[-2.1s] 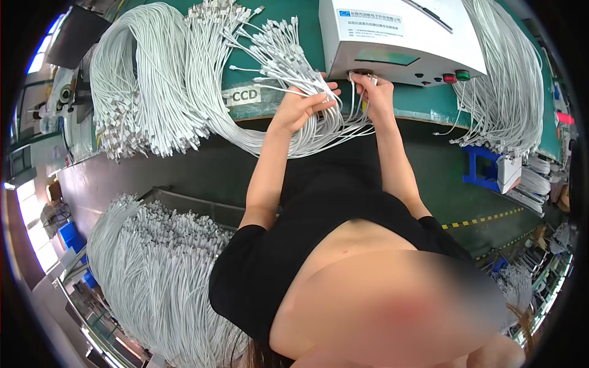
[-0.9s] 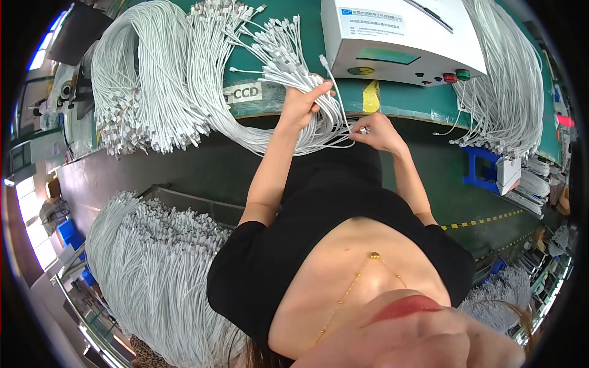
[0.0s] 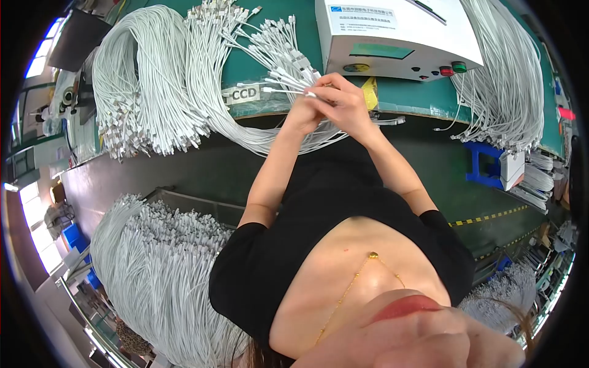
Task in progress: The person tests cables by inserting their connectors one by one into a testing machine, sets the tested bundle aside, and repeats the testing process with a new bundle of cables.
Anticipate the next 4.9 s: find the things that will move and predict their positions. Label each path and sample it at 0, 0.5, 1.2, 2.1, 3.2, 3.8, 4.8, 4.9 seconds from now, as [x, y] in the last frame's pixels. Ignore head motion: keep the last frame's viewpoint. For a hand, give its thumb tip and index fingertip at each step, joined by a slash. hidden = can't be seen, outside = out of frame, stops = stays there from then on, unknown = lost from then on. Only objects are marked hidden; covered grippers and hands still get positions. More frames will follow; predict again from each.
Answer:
bundle of white cables: [318, 131] [315, 116] [318, 114] [316, 112] [318, 114] [324, 108] [321, 114] [321, 114]
left hand: [327, 94]/[330, 84] [323, 81]/[317, 76] [327, 76]/[317, 72] [320, 78]/[312, 70] [319, 81]/[312, 68] [351, 118]/[345, 103] [322, 85]/[318, 73] [324, 86]/[318, 74]
right hand: [314, 100]/[309, 86] [351, 78]/[345, 83] [343, 81]/[338, 82] [350, 73]/[347, 79] [346, 72]/[341, 76] [348, 85]/[348, 81] [351, 72]/[349, 81] [351, 72]/[348, 80]

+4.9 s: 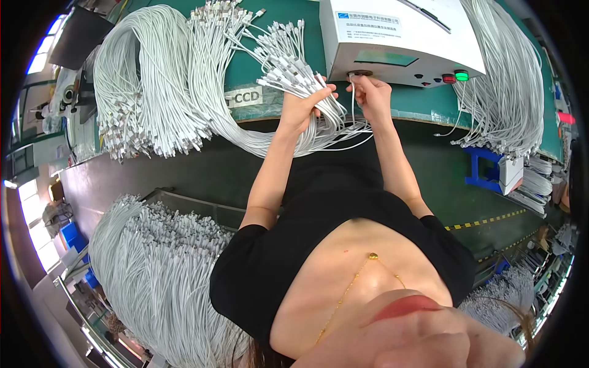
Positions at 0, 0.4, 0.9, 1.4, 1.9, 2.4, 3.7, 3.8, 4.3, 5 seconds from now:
left hand: [328, 92]/[322, 80] [342, 100]/[334, 93] [323, 87]/[320, 79] [342, 105]/[339, 95] [329, 94]/[323, 83] [326, 93]/[323, 83] [335, 96]/[330, 85] [337, 98]/[333, 91] [327, 91]/[323, 82] [332, 94]/[330, 88]
right hand: [355, 78]/[352, 86] [345, 88]/[344, 93] [355, 79]/[361, 88] [341, 93]/[339, 90] [352, 85]/[348, 87] [354, 78]/[352, 83] [341, 92]/[337, 94] [343, 91]/[342, 98] [355, 80]/[356, 89] [357, 84]/[356, 90]

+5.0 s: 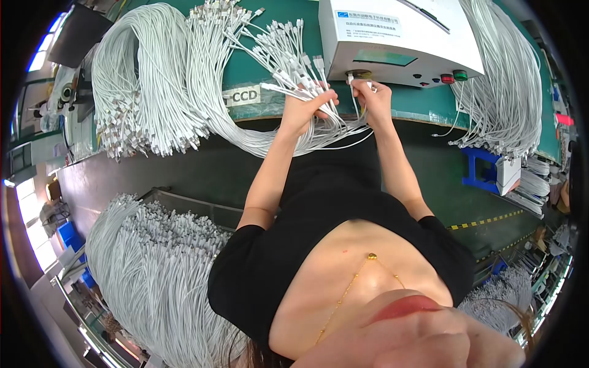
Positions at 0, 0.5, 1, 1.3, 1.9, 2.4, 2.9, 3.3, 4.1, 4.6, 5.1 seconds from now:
left hand: [331, 93]/[328, 87] [334, 100]/[327, 91] [331, 97]/[325, 91] [327, 94]/[325, 88] [334, 105]/[330, 97] [335, 105]/[331, 101] [328, 108]/[323, 110] [316, 81]/[315, 81] [325, 91]/[323, 83] [336, 98]/[331, 88] [330, 96]/[324, 89]
right hand: [356, 83]/[354, 90] [349, 85]/[346, 88] [353, 82]/[349, 84] [353, 77]/[349, 82] [353, 83]/[351, 86] [353, 76]/[348, 80] [355, 84]/[352, 87] [354, 78]/[353, 84] [352, 76]/[351, 80] [340, 91]/[335, 90] [349, 89]/[347, 85]

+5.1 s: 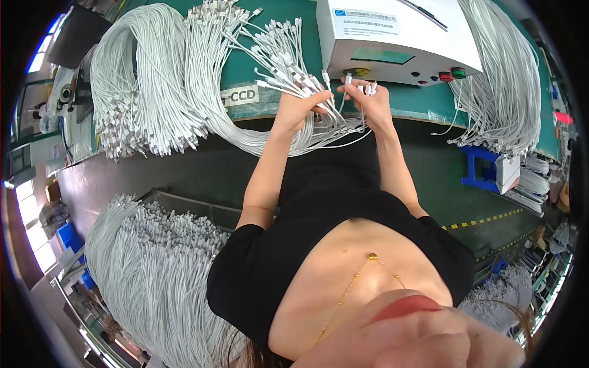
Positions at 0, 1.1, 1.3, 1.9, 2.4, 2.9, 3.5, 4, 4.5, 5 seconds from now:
left hand: [328, 94]/[322, 87] [336, 99]/[331, 90] [329, 92]/[326, 85] [334, 96]/[331, 89] [326, 92]/[322, 84] [331, 97]/[326, 92] [335, 106]/[335, 103] [338, 105]/[331, 102] stops
right hand: [347, 87]/[345, 84] [342, 86]/[339, 87] [351, 77]/[349, 81] [340, 89]/[336, 89] [350, 77]/[349, 79] [344, 84]/[337, 83] [342, 82]/[340, 90] [345, 85]/[338, 88] [355, 84]/[357, 82] [348, 85]/[346, 94]

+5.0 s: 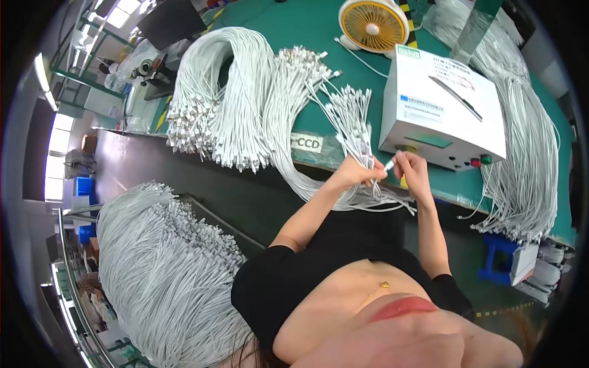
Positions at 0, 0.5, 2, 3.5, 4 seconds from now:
left hand: [384, 175]/[380, 172] [373, 146]/[376, 149] [377, 157]/[377, 153] [378, 159]/[379, 157] [383, 158]/[382, 159]

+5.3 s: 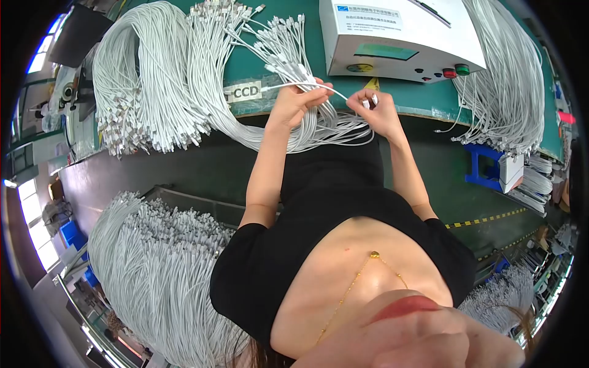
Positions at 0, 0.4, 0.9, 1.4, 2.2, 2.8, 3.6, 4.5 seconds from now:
left hand: [321, 91]/[321, 82] [324, 91]/[320, 85] [328, 91]/[325, 96] [321, 82]/[319, 77] [323, 77]/[325, 83] [337, 93]/[330, 86] [321, 79]/[322, 74] [324, 82]/[326, 78]
right hand: [351, 101]/[353, 101] [358, 107]/[359, 106] [352, 83]/[346, 82] [352, 75]/[347, 77] [355, 74]/[354, 80] [341, 86]/[337, 86] [353, 74]/[347, 76] [355, 72]/[352, 79]

